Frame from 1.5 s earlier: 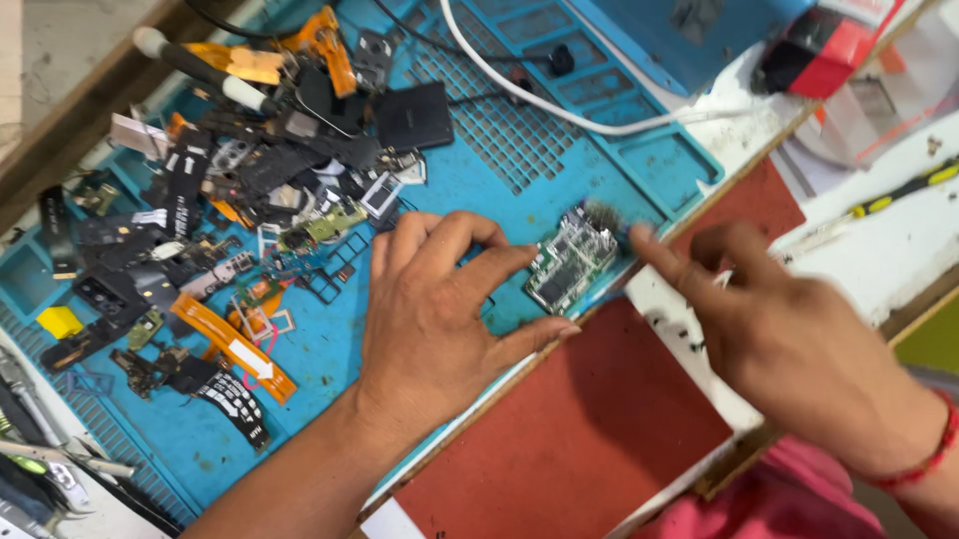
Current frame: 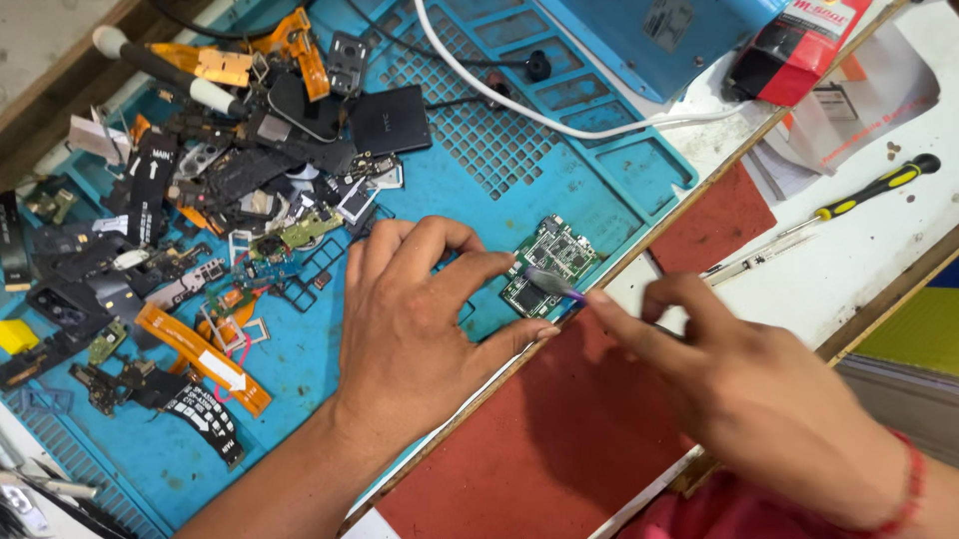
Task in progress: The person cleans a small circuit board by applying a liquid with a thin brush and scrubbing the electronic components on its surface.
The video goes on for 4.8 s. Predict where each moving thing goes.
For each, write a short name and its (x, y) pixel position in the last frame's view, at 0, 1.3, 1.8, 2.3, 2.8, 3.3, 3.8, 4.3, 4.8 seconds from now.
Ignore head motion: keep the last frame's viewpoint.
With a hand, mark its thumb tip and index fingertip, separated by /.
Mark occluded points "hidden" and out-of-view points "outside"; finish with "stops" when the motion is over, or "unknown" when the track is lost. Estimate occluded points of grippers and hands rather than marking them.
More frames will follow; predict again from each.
purple-handled toothbrush: (563, 289) (590, 268) (580, 278) (554, 325) (560, 316) (581, 288) (592, 248) (588, 258) (581, 274)
right hand: (671, 377)/(597, 296) (696, 334)/(622, 263) (684, 346)/(600, 281) (685, 383)/(585, 327) (702, 388)/(597, 314) (685, 356)/(605, 284) (697, 321)/(635, 254) (692, 331)/(623, 258) (671, 343)/(599, 275)

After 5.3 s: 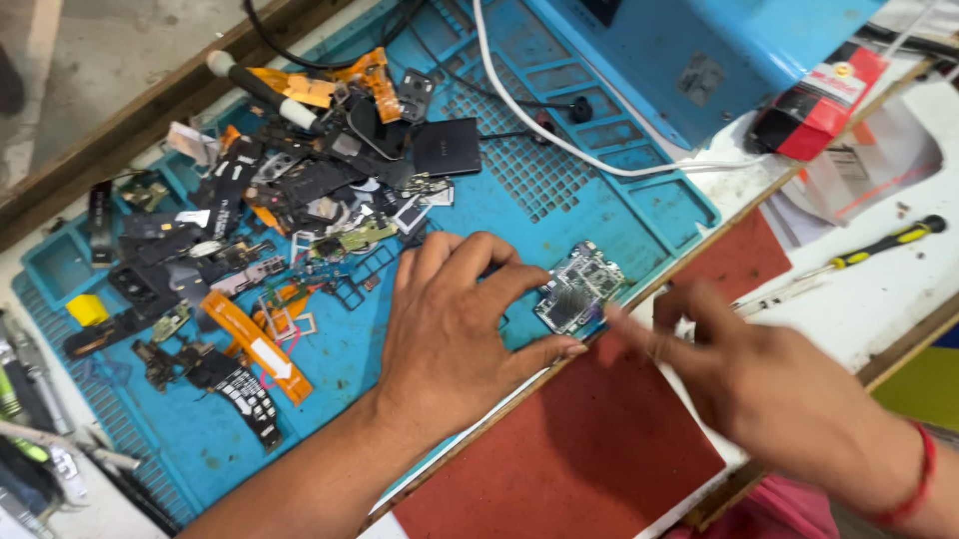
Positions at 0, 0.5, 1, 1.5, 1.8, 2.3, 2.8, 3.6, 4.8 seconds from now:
purple-handled toothbrush: (587, 308) (591, 274) (640, 280) (620, 316) (590, 338) (556, 314) (568, 299) (620, 248) (592, 317)
left hand: (575, 352)/(544, 276) (578, 357)/(547, 280) (576, 365)/(547, 291) (569, 372)/(537, 301) (567, 370)/(534, 296) (551, 359)/(521, 288) (523, 308)/(517, 270) (573, 351)/(545, 274) (573, 348)/(544, 272)
right hand: (699, 366)/(612, 305) (695, 374)/(636, 286) (712, 352)/(668, 293) (699, 379)/(637, 318) (683, 396)/(608, 347) (662, 382)/(596, 318) (617, 321)/(571, 272) (695, 331)/(653, 257) (701, 392)/(618, 318)

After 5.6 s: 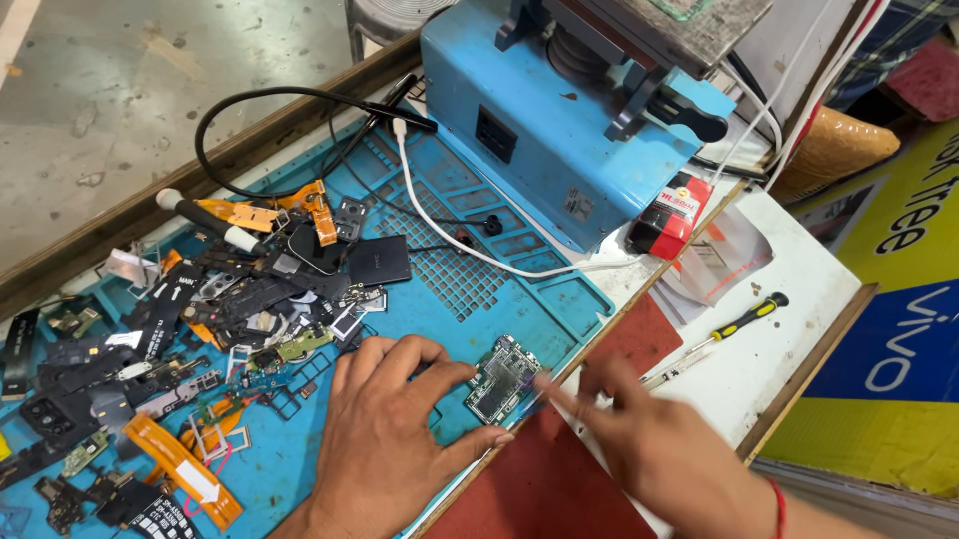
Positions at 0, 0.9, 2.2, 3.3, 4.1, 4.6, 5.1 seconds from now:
purple-handled toothbrush: (523, 380) (519, 422) (513, 446) (510, 404) (490, 453) (510, 430) (508, 390)
left hand: (499, 444)/(472, 372) (511, 452)/(475, 360) (505, 523)/(499, 499) (470, 511)/(474, 497) (466, 490)/(474, 476) (472, 490)/(479, 481) (464, 496)/(478, 477)
right hand: (597, 431)/(541, 372) (629, 500)/(552, 421) (590, 485)/(529, 444) (592, 434)/(528, 399) (572, 464)/(509, 447) (583, 425)/(512, 418) (585, 408)/(530, 389)

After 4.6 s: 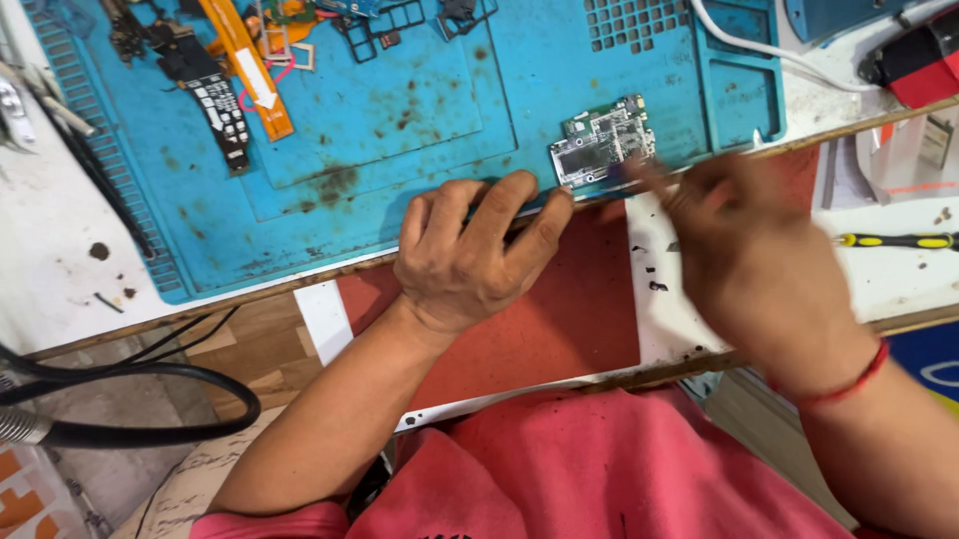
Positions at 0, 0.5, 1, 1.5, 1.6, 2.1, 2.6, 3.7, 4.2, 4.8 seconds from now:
purple-handled toothbrush: (614, 169) (642, 127) (631, 134) (647, 134) (628, 168) (634, 174) (601, 164) (635, 135) (601, 182) (652, 130)
left hand: (544, 197)/(559, 190) (533, 196)/(561, 185) (537, 195)/(561, 184) (556, 194)/(570, 185) (564, 182)/(577, 171) (563, 193)/(567, 173) (509, 179)/(508, 165) (567, 207)/(575, 192) (561, 209)/(577, 189) (555, 219)/(570, 204)
right hand: (694, 212)/(629, 156) (709, 197)/(671, 138) (699, 210)/(655, 147) (709, 214)/(673, 138) (711, 254)/(662, 154) (680, 257)/(652, 164) (655, 264)/(619, 180) (687, 226)/(653, 145) (675, 245)/(641, 161) (685, 245)/(647, 168)

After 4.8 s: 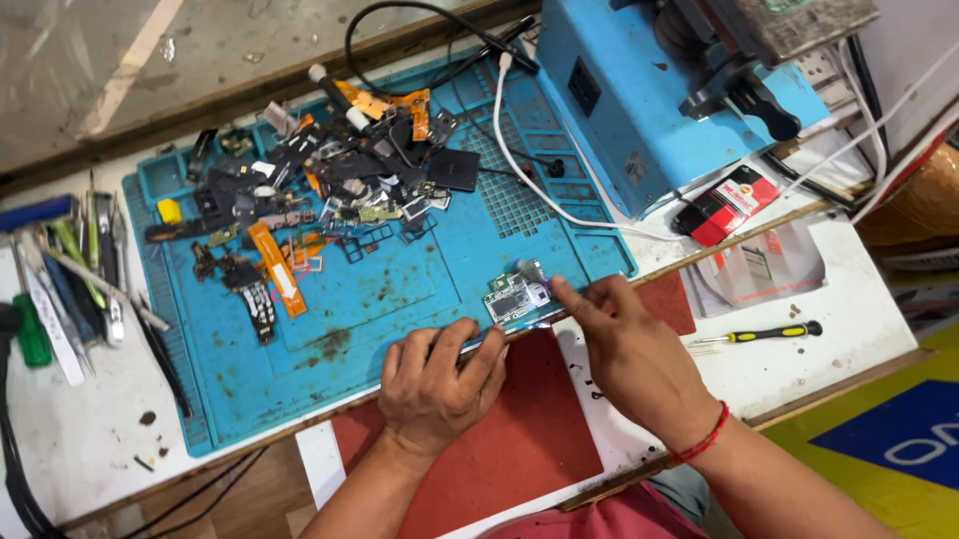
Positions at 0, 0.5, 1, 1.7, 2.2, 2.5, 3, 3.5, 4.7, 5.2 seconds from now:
purple-handled toothbrush: (541, 280) (544, 282) (518, 288) (524, 306) (515, 314) (510, 324) (540, 295) (509, 296) (546, 300) (522, 313)
right hand: (589, 347)/(544, 302) (595, 351)/(553, 299) (582, 354)/(542, 303) (579, 369)/(533, 324) (573, 369)/(534, 326) (584, 360)/(534, 318) (598, 346)/(556, 298) (574, 330)/(529, 287) (597, 355)/(560, 288) (574, 372)/(531, 314)

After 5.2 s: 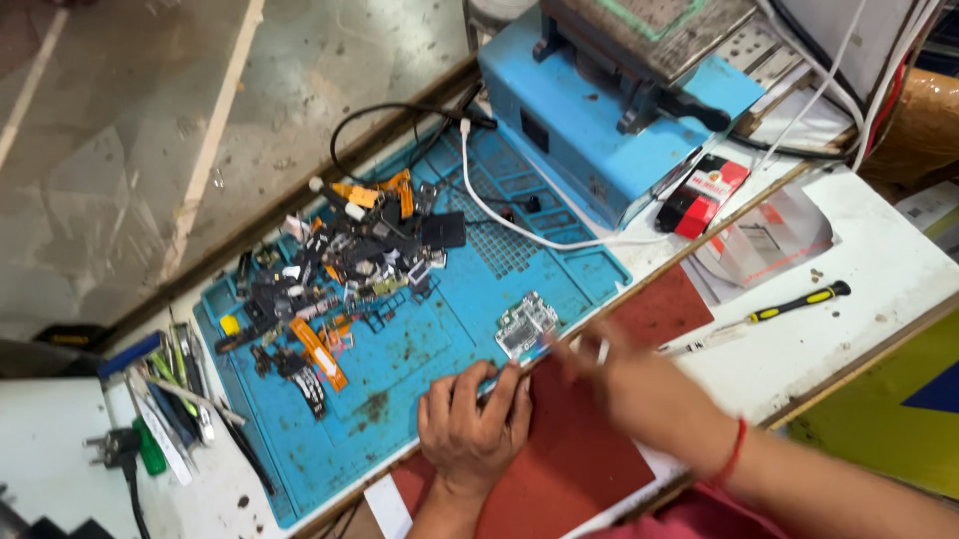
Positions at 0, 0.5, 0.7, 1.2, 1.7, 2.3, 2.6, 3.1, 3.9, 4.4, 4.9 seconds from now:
purple-handled toothbrush: (538, 337) (548, 324) (537, 342) (538, 337) (556, 319) (525, 307) (537, 325) (527, 364) (503, 349) (493, 338) (519, 320)
left hand: (520, 376)/(513, 362) (525, 382)/(515, 364) (525, 380)/(517, 365) (522, 386)/(515, 369) (525, 387)/(518, 371) (521, 385)/(515, 371) (519, 381)/(514, 369) (496, 387)/(500, 382) (494, 384)/(495, 367) stops
right hand: (602, 382)/(547, 336) (600, 376)/(550, 332) (610, 381)/(551, 330) (603, 384)/(549, 338) (625, 372)/(565, 323) (597, 358)/(550, 308) (607, 370)/(554, 322) (587, 387)/(532, 349) (559, 381)/(508, 342) (559, 385)/(516, 351) (569, 365)/(523, 338)

